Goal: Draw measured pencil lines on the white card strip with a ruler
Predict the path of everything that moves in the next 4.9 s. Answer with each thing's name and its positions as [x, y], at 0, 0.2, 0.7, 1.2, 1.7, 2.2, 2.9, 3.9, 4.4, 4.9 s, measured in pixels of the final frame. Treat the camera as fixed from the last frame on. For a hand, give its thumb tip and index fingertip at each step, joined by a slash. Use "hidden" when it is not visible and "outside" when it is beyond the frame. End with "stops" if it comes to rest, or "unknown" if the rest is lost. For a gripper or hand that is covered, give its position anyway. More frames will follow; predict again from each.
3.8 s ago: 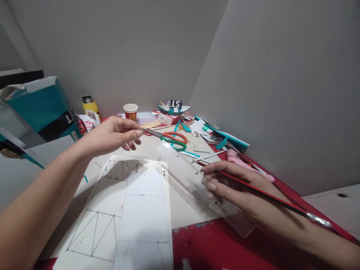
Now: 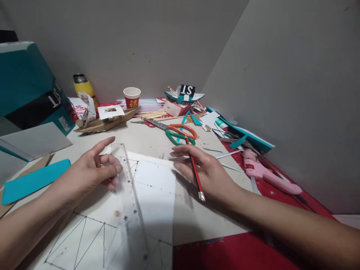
clear plastic ruler: [128, 201] [139, 191] [161, 196] [179, 171] [181, 177] [188, 184] [200, 167] [174, 194] [185, 172] [203, 158]
red pencil: [195, 169] [204, 198] [206, 212] [199, 172] [204, 177] [228, 179] [237, 177] [204, 195] [219, 183] [239, 173]
white card strip: [146, 214] [149, 216] [149, 216] [153, 218] [154, 235] [159, 235] [118, 214] [149, 198] [142, 217] [145, 224]
left hand: [128, 167]/[114, 139] [135, 167]/[113, 135] [145, 173]/[122, 141] [136, 214]/[126, 210] [140, 218]/[140, 205] [151, 212]/[136, 219] [128, 183]/[121, 184] [137, 186]/[127, 176] [138, 193]/[133, 179] [138, 190]/[127, 175]
right hand: [175, 163]/[172, 153] [169, 190]/[165, 166] [174, 194]/[160, 180] [180, 164]/[176, 155] [174, 177]/[174, 168] [183, 180]/[177, 169] [194, 165]/[187, 155] [193, 198]/[172, 186] [197, 175]/[183, 162] [204, 164]/[195, 146]

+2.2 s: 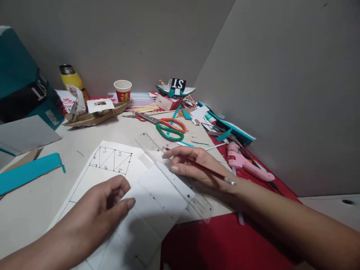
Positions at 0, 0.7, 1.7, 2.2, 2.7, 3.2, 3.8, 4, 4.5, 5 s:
clear plastic ruler: [172, 174] [182, 158] [156, 182] [169, 162] [186, 150] [195, 157] [181, 167] [179, 162] [160, 180] [77, 197]
red pencil: [205, 168] [213, 166] [182, 182] [198, 171] [214, 162] [224, 163] [216, 172] [213, 174] [187, 188] [188, 158]
white card strip: [141, 218] [104, 202] [131, 186] [128, 204] [131, 210] [148, 200] [156, 204] stops
left hand: [136, 199]/[123, 206] [116, 174]/[110, 176] [121, 176]/[114, 168] [125, 183]/[123, 171] [125, 180]/[117, 168] [120, 187]/[121, 168] [138, 243]/[153, 200] [140, 234]/[148, 196] [154, 163]/[149, 164] [116, 150]/[109, 144]
right hand: [167, 169]/[163, 161] [177, 156]/[172, 147] [173, 185]/[155, 175] [180, 165]/[167, 154] [186, 155]/[179, 139] [185, 154]/[179, 138] [178, 164]/[171, 149] [176, 168]/[170, 152] [157, 198]/[153, 165] [162, 143]/[152, 136]

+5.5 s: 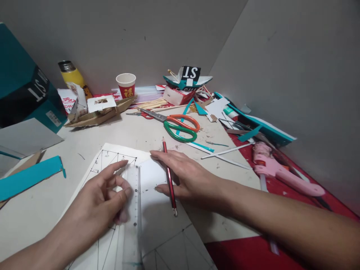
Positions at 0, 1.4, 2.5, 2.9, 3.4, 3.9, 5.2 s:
clear plastic ruler: [132, 218] [134, 218] [135, 214] [137, 213] [134, 214] [130, 211] [136, 204]
red pencil: [169, 177] [169, 177] [170, 177] [170, 177] [173, 175] [179, 189] [161, 202]
white card strip: [163, 221] [163, 221] [163, 221] [163, 221] [163, 221] [157, 212] [151, 189]
left hand: [136, 183]/[127, 163] [137, 178]/[128, 162] [140, 209]/[138, 176] [139, 214]/[145, 180] [139, 221]/[135, 184] [126, 211]/[135, 174] [123, 180]/[109, 183]
right hand: [159, 187]/[147, 157] [160, 184]/[147, 157] [161, 184]/[147, 158] [161, 185]/[147, 156] [163, 182]/[148, 155] [162, 187]/[150, 163] [153, 230]/[137, 192]

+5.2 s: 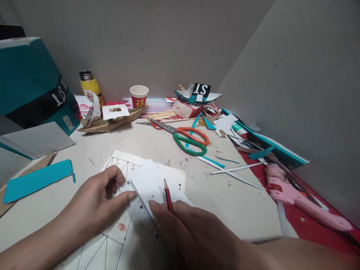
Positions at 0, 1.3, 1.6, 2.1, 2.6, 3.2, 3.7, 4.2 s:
clear plastic ruler: [147, 218] [177, 180] [173, 184] [177, 183] [179, 184] [177, 184] [180, 183] [180, 185]
red pencil: [173, 218] [198, 179] [192, 179] [196, 184] [198, 183] [200, 186] [202, 185] [204, 189]
white card strip: [163, 202] [151, 229] [156, 225] stops
left hand: [134, 190]/[119, 191] [124, 191]/[139, 174] [143, 217]/[154, 196] [147, 222]/[153, 195] [150, 223]/[155, 194] [145, 221]/[154, 195] [150, 224]/[152, 196] [144, 219]/[153, 198]
right hand: [164, 249]/[150, 204] [186, 170]/[168, 158] [183, 172]/[166, 162] [183, 188]/[169, 169] [186, 187]/[176, 177] [187, 186]/[179, 180] [191, 186]/[180, 180] [196, 189]/[179, 182]

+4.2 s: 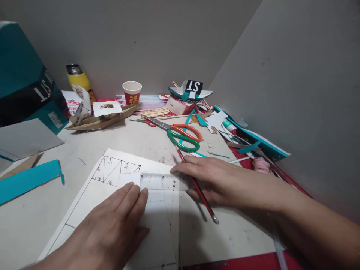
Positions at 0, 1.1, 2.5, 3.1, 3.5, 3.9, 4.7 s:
clear plastic ruler: [174, 182] [120, 226] [118, 227] [117, 233] [118, 234] [117, 237] [119, 237]
red pencil: [197, 184] [193, 172] [190, 169] stops
left hand: [138, 219]/[147, 196] [132, 186]/[124, 163] [129, 185]/[132, 167] [132, 194]/[141, 174] [131, 196]/[141, 174] [132, 197]/[142, 178] [131, 199]/[144, 178]
right hand: [189, 185]/[174, 179] [166, 154]/[149, 162] [156, 163]/[152, 160] stops

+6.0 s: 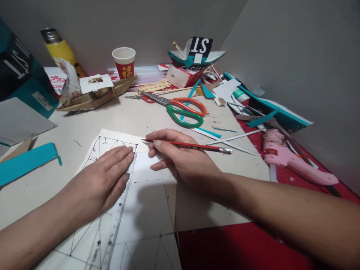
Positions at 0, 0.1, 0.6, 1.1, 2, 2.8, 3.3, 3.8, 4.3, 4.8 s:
red pencil: [187, 145] [187, 145] [187, 145] [187, 145] [184, 154] [181, 158] [181, 157] [181, 157] [182, 161] [183, 167]
right hand: [151, 142]/[144, 139] [150, 142]/[145, 139] [151, 142]/[144, 140] [151, 143]/[144, 140] [145, 155]/[144, 160] [144, 155]/[141, 161] [144, 156]/[142, 161] [144, 158]/[144, 165] [145, 163]/[145, 172] [141, 169]/[142, 179]

